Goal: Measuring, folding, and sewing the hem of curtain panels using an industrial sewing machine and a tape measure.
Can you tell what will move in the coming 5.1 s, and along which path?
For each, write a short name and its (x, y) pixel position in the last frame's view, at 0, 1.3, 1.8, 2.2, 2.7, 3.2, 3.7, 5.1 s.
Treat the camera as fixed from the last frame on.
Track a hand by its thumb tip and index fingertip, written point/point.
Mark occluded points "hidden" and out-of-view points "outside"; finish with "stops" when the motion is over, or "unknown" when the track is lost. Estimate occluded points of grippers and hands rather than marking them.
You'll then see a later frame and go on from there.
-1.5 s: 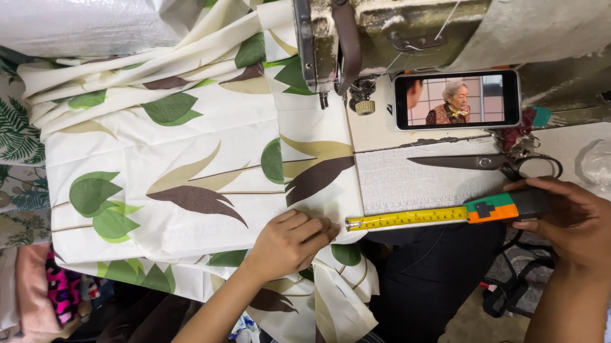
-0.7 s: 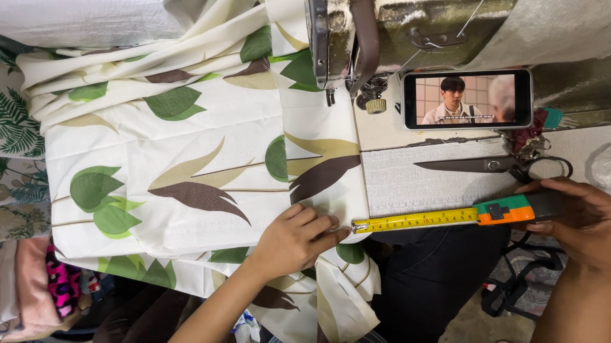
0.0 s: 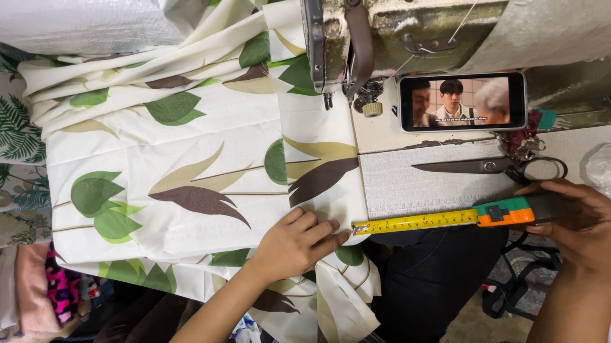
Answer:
orange, green and black tape measure: (512, 211) (421, 192) stops
white leaf-print curtain panel: (207, 171) (210, 171) (209, 174) (209, 174) (208, 174) (205, 178) (210, 171) (199, 157)
left hand: (332, 234)/(346, 232) (347, 247)/(351, 236) (346, 249)/(350, 238) (346, 247)/(350, 236) (343, 253)/(352, 236) (309, 107)/(319, 84) (313, 84)/(319, 81) (309, 67)/(320, 63)
right hand: (528, 230)/(545, 186) (396, 249)/(443, 262) (365, 265)/(364, 270) (358, 251)/(361, 250) (364, 246)/(355, 238) (353, 246)/(355, 239) (353, 243)/(355, 237) (339, 229)/(349, 223)

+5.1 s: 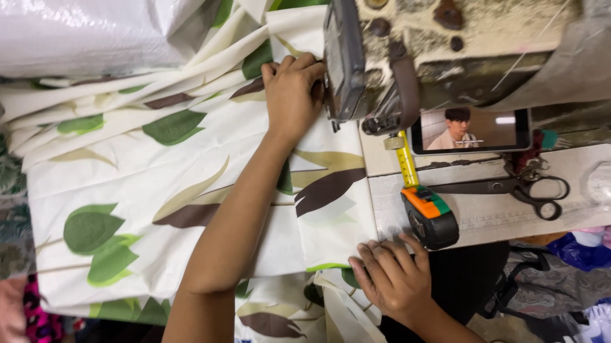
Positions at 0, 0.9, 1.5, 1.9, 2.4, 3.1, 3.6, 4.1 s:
white leaf-print curtain panel: (200, 189) (220, 144) (223, 129) (223, 121) (221, 112) (222, 102) (220, 96) (219, 94)
left hand: (311, 91)/(322, 88) (319, 51)/(310, 62) (315, 24)/(313, 39) (331, 10)/(323, 18) outside/(316, 7) outside outside outside
right hand: (350, 260)/(359, 253) (328, 246)/(358, 220) (325, 229)/(357, 201) (324, 217)/(354, 190) (319, 207)/(348, 177) (317, 199)/(347, 164) (314, 187)/(351, 174) (316, 181)/(352, 183)

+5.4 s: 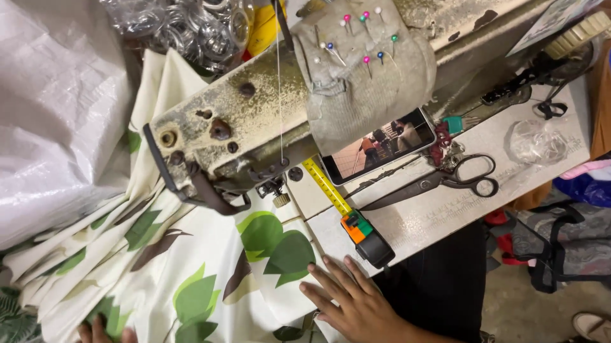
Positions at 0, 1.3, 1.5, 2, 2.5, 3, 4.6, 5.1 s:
white leaf-print curtain panel: (177, 250) (184, 273) (183, 278) (184, 287) (186, 307) (186, 312) (222, 277) (218, 308)
left hand: (127, 322)/(90, 313) outside/(354, 338) outside/(360, 324) outside/(388, 340) outside outside (118, 264)/(90, 250) outside
right hand: (315, 319)/(300, 285) (364, 318)/(360, 317) (371, 315)/(369, 313) (372, 307)/(370, 303) outside outside unknown

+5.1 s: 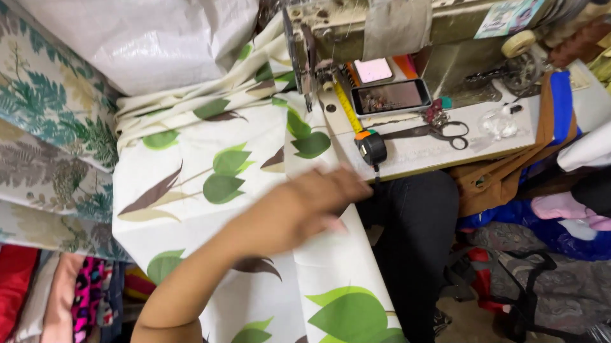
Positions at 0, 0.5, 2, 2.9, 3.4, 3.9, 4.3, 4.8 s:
orange, green and black tape measure: (369, 146) (369, 146) (369, 146) (369, 146) (369, 146) (369, 146) (363, 146) (458, 188)
white leaf-print curtain panel: (242, 182) (241, 180) (224, 145) (233, 136) (232, 133) (228, 133) (219, 141) (219, 141)
left hand: (339, 223)/(357, 183) (366, 268)/(380, 244) (158, 131)/(143, 132) (290, 95)/(290, 82) (309, 183)/(310, 158) (313, 187)/(310, 168) (299, 184)/(301, 180) (298, 188)/(297, 184)

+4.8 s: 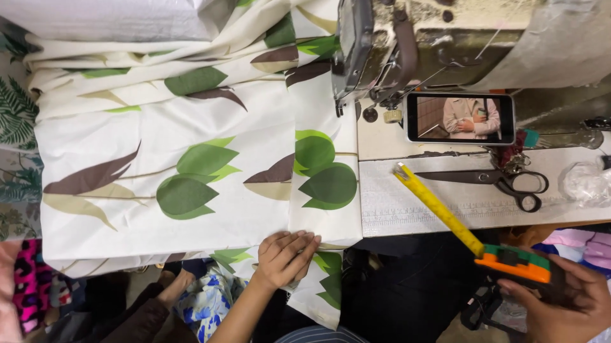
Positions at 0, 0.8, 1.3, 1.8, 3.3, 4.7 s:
orange, green and black tape measure: (520, 268) (425, 223) (427, 226) (428, 227) (484, 222) (438, 207)
white leaf-print curtain panel: (205, 157) (199, 157) (198, 158) (201, 157) (210, 158) (218, 162)
left hand: (316, 244)/(318, 240) (309, 238)/(312, 240) (306, 240)/(311, 241) (306, 245)/(310, 245) (328, 233)/(340, 228) (336, 241)/(349, 235)
right hand: (492, 271)/(554, 255) (419, 244)/(429, 208) (421, 246)/(431, 211) (422, 246)/(431, 212) (486, 244)/(492, 205) (427, 200)/(454, 189)

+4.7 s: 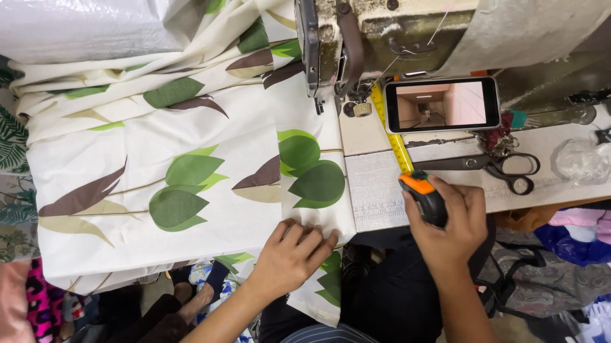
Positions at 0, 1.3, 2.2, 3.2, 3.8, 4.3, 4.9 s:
white leaf-print curtain panel: (196, 170) (193, 164) (193, 160) (198, 133) (197, 124) (194, 119) (191, 118)
left hand: (321, 239)/(334, 231) (301, 213)/(309, 175) (302, 204)/(307, 155) (300, 175)/(307, 130) (295, 162)/(305, 117) (293, 150)/(301, 106) (284, 148)/(299, 120)
right hand: (410, 190)/(435, 177) (336, 246)/(337, 234) (332, 231)/(336, 219) (325, 207)/(336, 190) (320, 198)/(333, 176) (317, 191)/(330, 167) (312, 180)/(325, 153)

